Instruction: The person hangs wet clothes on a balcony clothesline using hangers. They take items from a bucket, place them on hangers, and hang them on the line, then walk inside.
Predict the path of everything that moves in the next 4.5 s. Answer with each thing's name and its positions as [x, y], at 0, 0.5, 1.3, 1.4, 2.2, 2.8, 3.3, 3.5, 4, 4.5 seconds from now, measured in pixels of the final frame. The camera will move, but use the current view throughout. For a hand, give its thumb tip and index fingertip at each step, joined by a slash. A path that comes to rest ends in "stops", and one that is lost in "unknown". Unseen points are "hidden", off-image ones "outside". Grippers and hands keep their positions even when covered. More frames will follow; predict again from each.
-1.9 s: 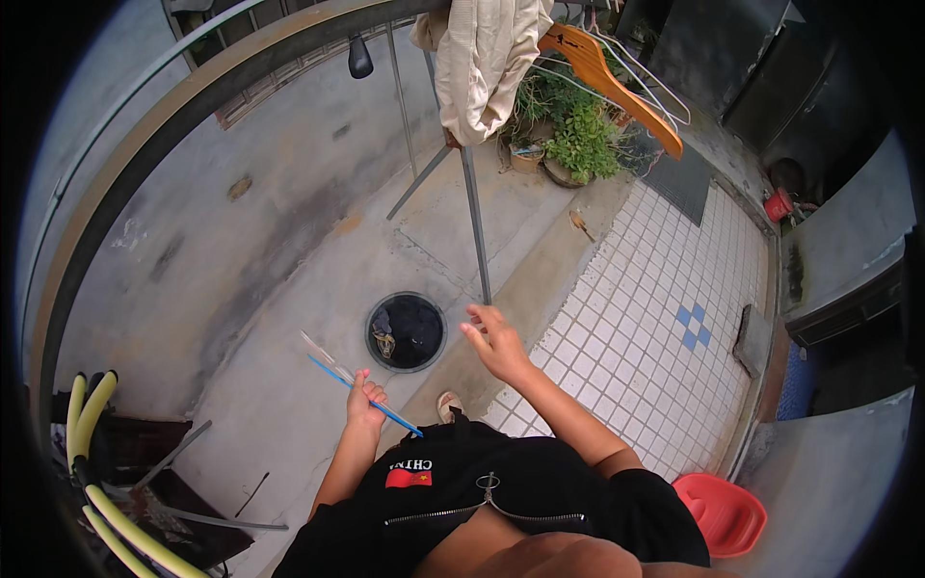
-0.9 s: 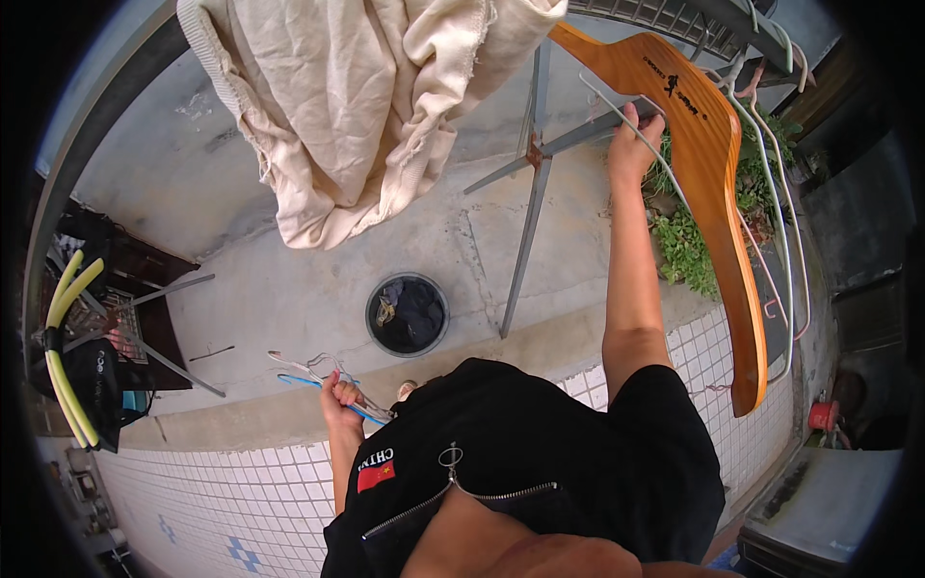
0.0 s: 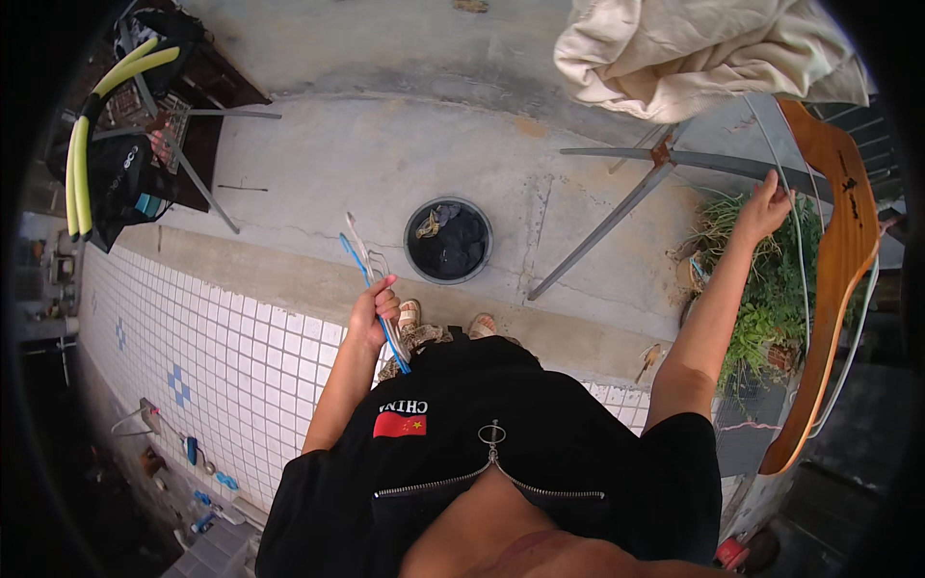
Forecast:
blue plastic hanger: [373, 301] [352, 280] [315, 274] [307, 274] [414, 272] [532, 290] [538, 325] [640, 322] [753, 197] [688, 205]
pair of white wire hangers: [373, 277] [342, 258] [311, 249] [308, 253] [446, 246] [592, 293] [729, 360] [752, 410] [766, 314] [763, 285]
beige cloth: [701, 55] [701, 55] [735, 14] [741, 31] [890, 226] stops
left hand: [384, 281]/[391, 279] [366, 254]/[379, 251] [333, 253]/[345, 247] [324, 251]/[338, 246] [466, 253]/[501, 245] [608, 259]/[625, 242] [687, 162]/[685, 196] [822, 109]/[791, 161] unknown
right hand: [772, 173]/[780, 179] [412, 296]/[413, 298] unknown

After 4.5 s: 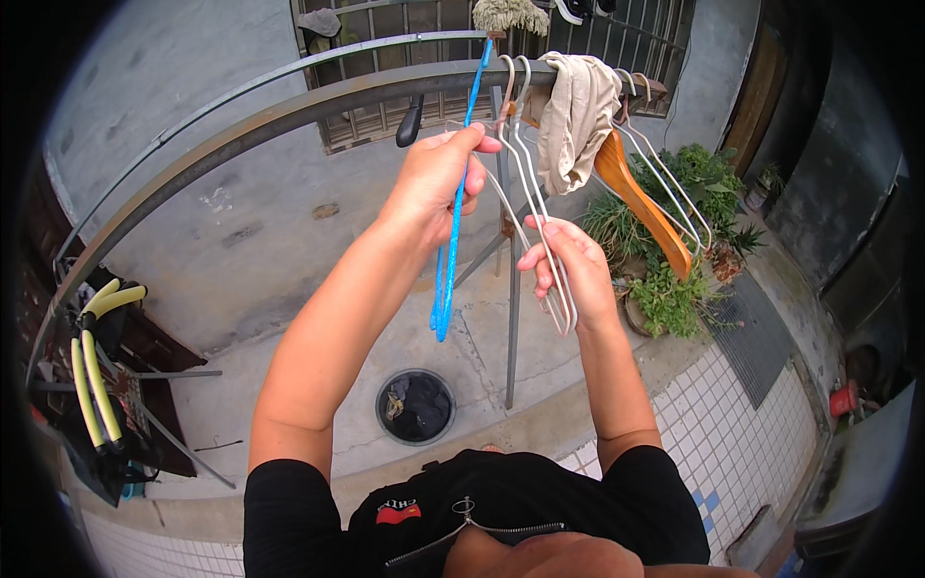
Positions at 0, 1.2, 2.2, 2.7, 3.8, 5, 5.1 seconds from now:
blue plastic hanger: [454, 210] [393, 239] [483, 190] [467, 198] stops
left hand: [482, 127]/[494, 149] [357, 193]/[375, 191] [429, 147]/[434, 111] [463, 198]/[445, 176] [350, 469]/[349, 460] [430, 540]/[434, 542] [430, 540]/[434, 542]
right hand: [552, 225]/[529, 221] [573, 230]/[557, 223] [562, 271]/[538, 256] [538, 207]/[556, 178] [535, 196]/[556, 178] [422, 417]/[440, 401] [424, 417]/[441, 402]

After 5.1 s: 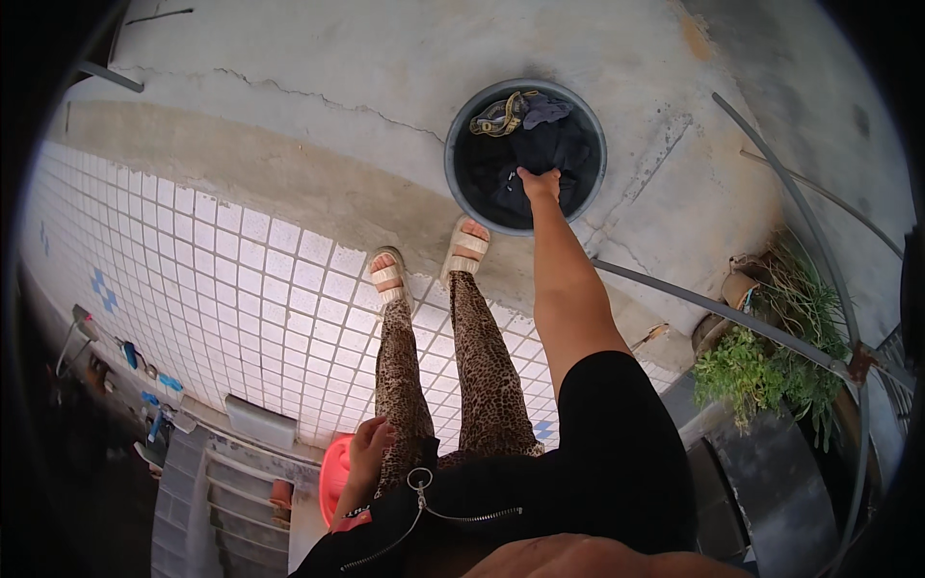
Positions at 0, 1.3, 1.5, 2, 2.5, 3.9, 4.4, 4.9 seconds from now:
black pants: [530, 166] outside outside outside hidden hidden hidden hidden
right hand: [516, 169]/[555, 171] outside outside outside outside unknown

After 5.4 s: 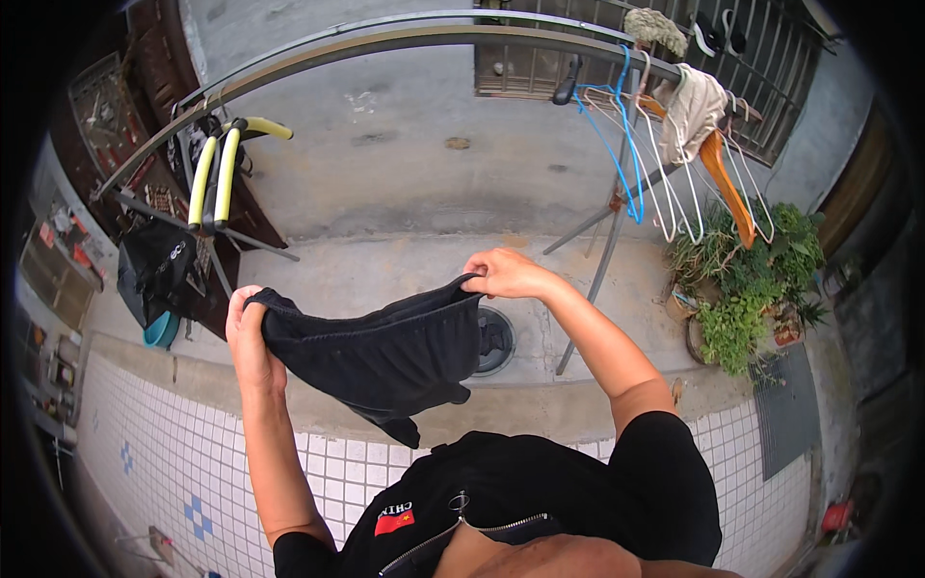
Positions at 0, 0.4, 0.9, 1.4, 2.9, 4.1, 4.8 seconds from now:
blue plastic hanger: [617, 137] [604, 115] [595, 101] [531, 235] [448, 247] [381, 298] [359, 299]
black pants: [379, 354] [360, 374] [348, 374] [342, 348] [352, 365] [397, 366] [404, 379]
left hand: [263, 299]/[263, 294] [277, 281]/[274, 281] [265, 286]/[262, 281] [276, 265]/[275, 263] [346, 261]/[320, 263] [308, 293]/[286, 302] [289, 287]/[278, 290]
right hand: [468, 285]/[472, 274] [605, 150]/[628, 132] [610, 143]/[614, 140] [636, 276]/[621, 256] [410, 384]/[404, 357] [482, 282]/[466, 271] [442, 271]/[432, 282]

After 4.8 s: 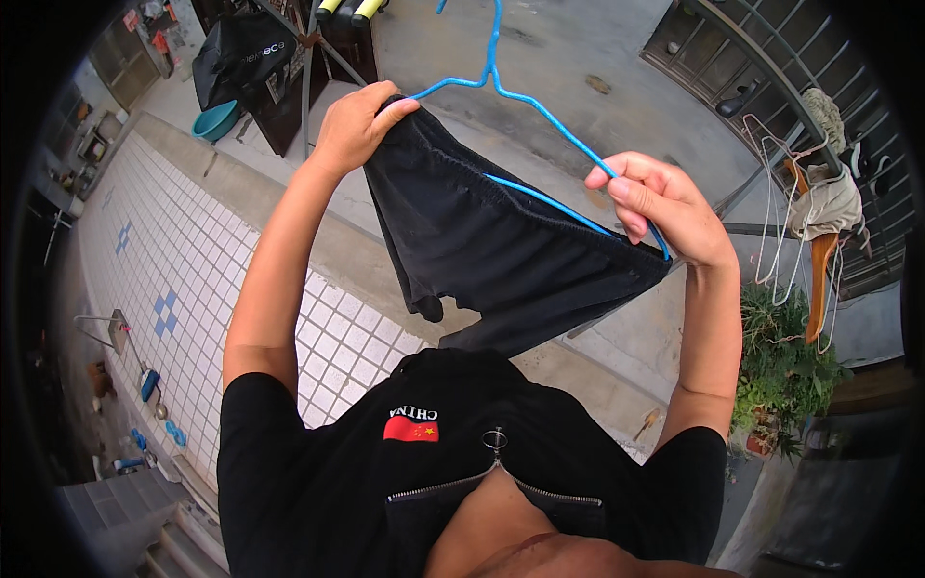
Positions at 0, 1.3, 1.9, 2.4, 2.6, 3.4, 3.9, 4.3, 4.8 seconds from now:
blue plastic hanger: [520, 144] [765, 158] [756, 165] stops
beige cloth: [827, 207] [827, 207] [827, 207] [831, 181] [814, 178] stops
wooden hanger: [821, 250] [821, 250] [821, 250] [821, 250] [815, 290] [824, 237] [822, 221] [732, 270] [647, 272]
black pants: [499, 253] [428, 238] [508, 265] [511, 257] [500, 250] [492, 279] [503, 279] [508, 237] [464, 202]
left hand: [417, 103]/[396, 103] [426, 129]/[388, 122] [481, 155]/[464, 141] [475, 147]/[459, 140] [459, 148]/[445, 142] [467, 183]/[449, 174] [474, 191]/[467, 179] [497, 142]/[470, 139] [496, 98]/[448, 107]
right hand: [622, 171]/[598, 175] [768, 176]/[758, 180] [842, 215]/[858, 234] [850, 162]/[848, 161] [842, 193]/[839, 192] [823, 257]/[833, 262] [812, 237]/[810, 239] [729, 307]/[727, 309] [663, 385]/[657, 361]

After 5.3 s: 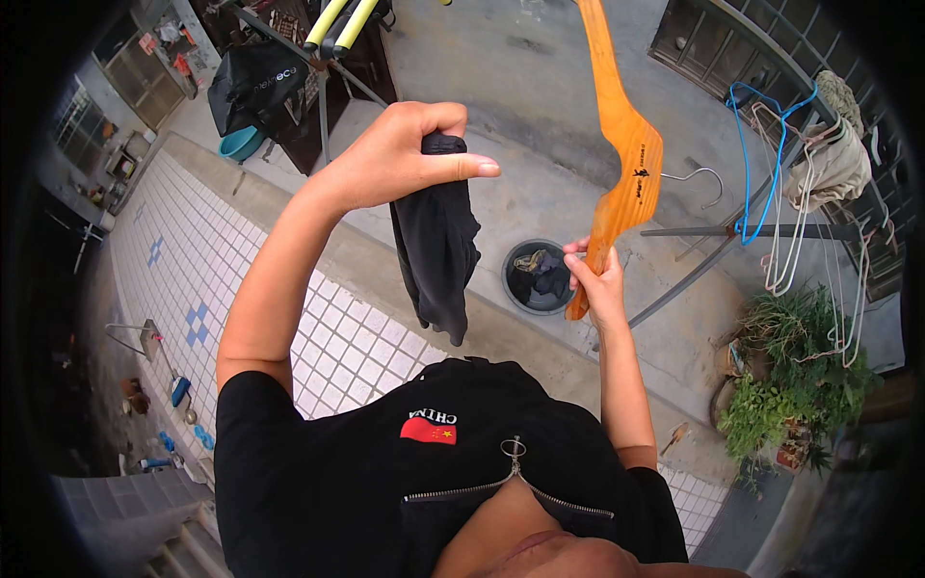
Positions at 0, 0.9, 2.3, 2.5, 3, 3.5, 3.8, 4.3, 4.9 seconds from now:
wooden hanger: [636, 173] [504, 226] [547, 262] [524, 248] [533, 196] [512, 197] [499, 235] [500, 232] [417, 85]
black pants: [437, 238] [441, 255] [464, 294] [458, 287] [482, 281] [472, 273] [470, 287] [486, 294] [402, 219]
left hand: [484, 169]/[422, 146] [468, 170]/[406, 152] [388, 189]/[387, 188] [411, 199]/[412, 185] [398, 218]/[387, 192] [380, 227]/[364, 206] [372, 244]/[360, 220] [367, 241]/[358, 218] [300, 180]/[278, 164]
right hand: [568, 261]/[579, 246] [485, 304]/[497, 295] [613, 341]/[609, 325] [604, 333]/[598, 311] [643, 278]/[662, 250] [666, 253]/[661, 248] [680, 254]/[681, 257] [647, 249]/[653, 243] [528, 109]/[542, 70]

